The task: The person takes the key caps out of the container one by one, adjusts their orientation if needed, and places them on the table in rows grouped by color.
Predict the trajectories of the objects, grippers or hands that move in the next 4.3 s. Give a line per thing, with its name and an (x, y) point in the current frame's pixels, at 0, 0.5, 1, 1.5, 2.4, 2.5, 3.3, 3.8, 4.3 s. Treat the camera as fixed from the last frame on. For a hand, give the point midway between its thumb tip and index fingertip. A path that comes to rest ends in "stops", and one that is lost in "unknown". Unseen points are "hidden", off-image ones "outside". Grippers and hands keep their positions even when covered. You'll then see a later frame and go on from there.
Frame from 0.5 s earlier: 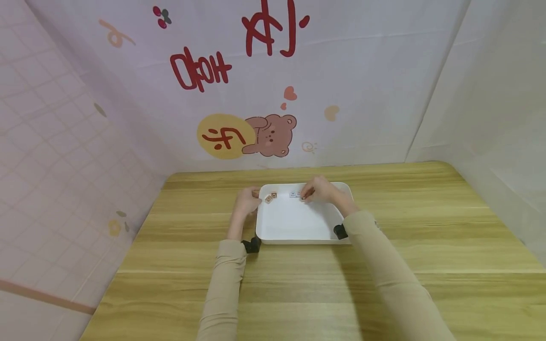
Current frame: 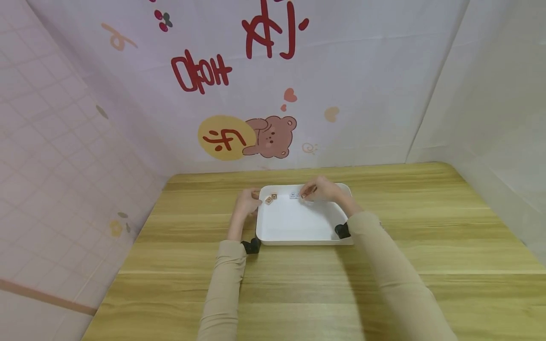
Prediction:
beige and orange keycap: (303, 196) (322, 179) (353, 179) (367, 186) (364, 196) stops
right hand: (304, 199) (323, 177) (355, 178) (368, 187) (362, 197) (363, 195) (304, 169) (271, 195) (271, 201)

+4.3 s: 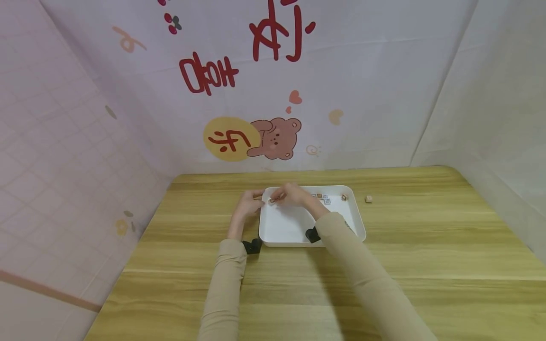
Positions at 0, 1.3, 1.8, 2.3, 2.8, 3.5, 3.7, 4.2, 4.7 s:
beige and orange keycap: (272, 201) (278, 201) (293, 184) (312, 180) (352, 179) (378, 194) stops
right hand: (275, 202) (279, 201) (292, 186) (310, 181) (350, 178) (379, 195) (377, 199) (377, 200) (370, 184)

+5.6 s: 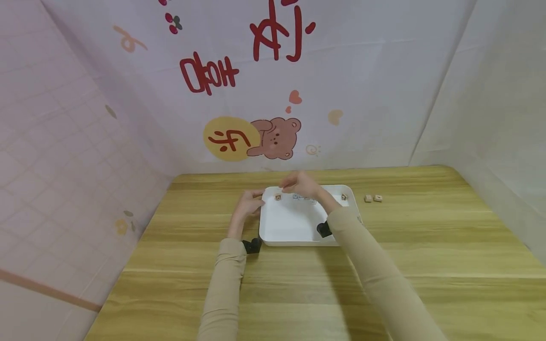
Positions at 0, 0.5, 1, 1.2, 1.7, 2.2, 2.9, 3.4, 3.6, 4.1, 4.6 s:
beige and orange keycap: (278, 197) (278, 198) (284, 203) (283, 202) (284, 192) (304, 181) (323, 179) (343, 174) (358, 174) (385, 186) (387, 197)
right hand: (282, 188) (278, 200) (283, 207) (283, 205) (282, 195) (301, 185) (321, 181) (342, 176) (357, 176) (385, 188) (388, 199)

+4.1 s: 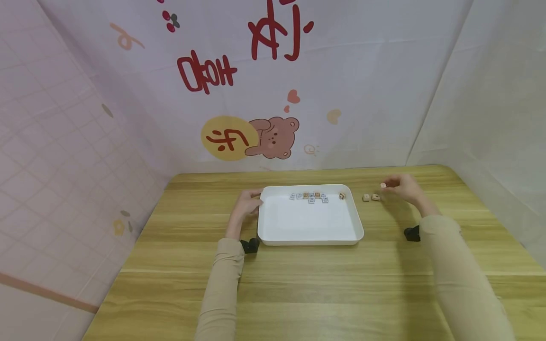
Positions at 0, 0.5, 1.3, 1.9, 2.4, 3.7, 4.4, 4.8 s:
beige and orange keycap: (383, 186) (385, 196) stops
right hand: (383, 187) (386, 198) (386, 189) (335, 172) (308, 194) (311, 201) (311, 193) (313, 188)

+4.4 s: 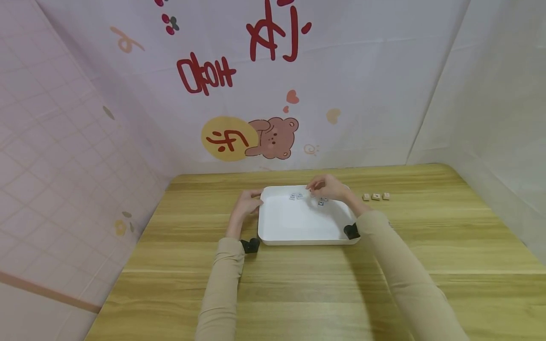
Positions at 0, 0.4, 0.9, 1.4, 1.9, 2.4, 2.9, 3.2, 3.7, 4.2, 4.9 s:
beige and orange keycap: (311, 191) (313, 190) (317, 185) (322, 182) (331, 178) (340, 177) (362, 177) (379, 180) (397, 193) stops
right hand: (310, 192) (313, 188) (314, 188) (318, 184) (329, 178) (341, 178) (364, 176) (381, 180) (398, 193) (396, 196) (372, 176)

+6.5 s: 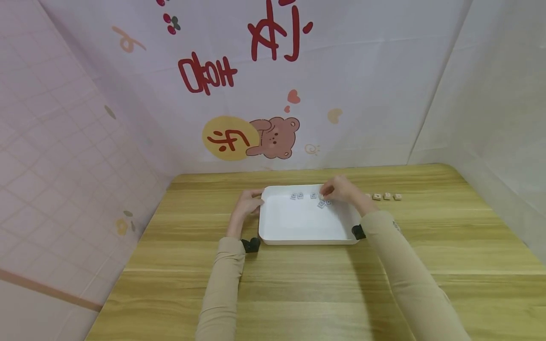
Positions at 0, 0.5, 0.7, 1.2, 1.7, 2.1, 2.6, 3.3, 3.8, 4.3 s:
beige and orange keycap: (322, 196) (321, 195) (319, 193) (319, 195) (319, 191) (318, 186) (331, 175) (368, 173) (395, 181) (408, 193)
right hand: (324, 198) (322, 197) (321, 194) (321, 194) (320, 191) (318, 187) (331, 177) (368, 172) (395, 181) (407, 192)

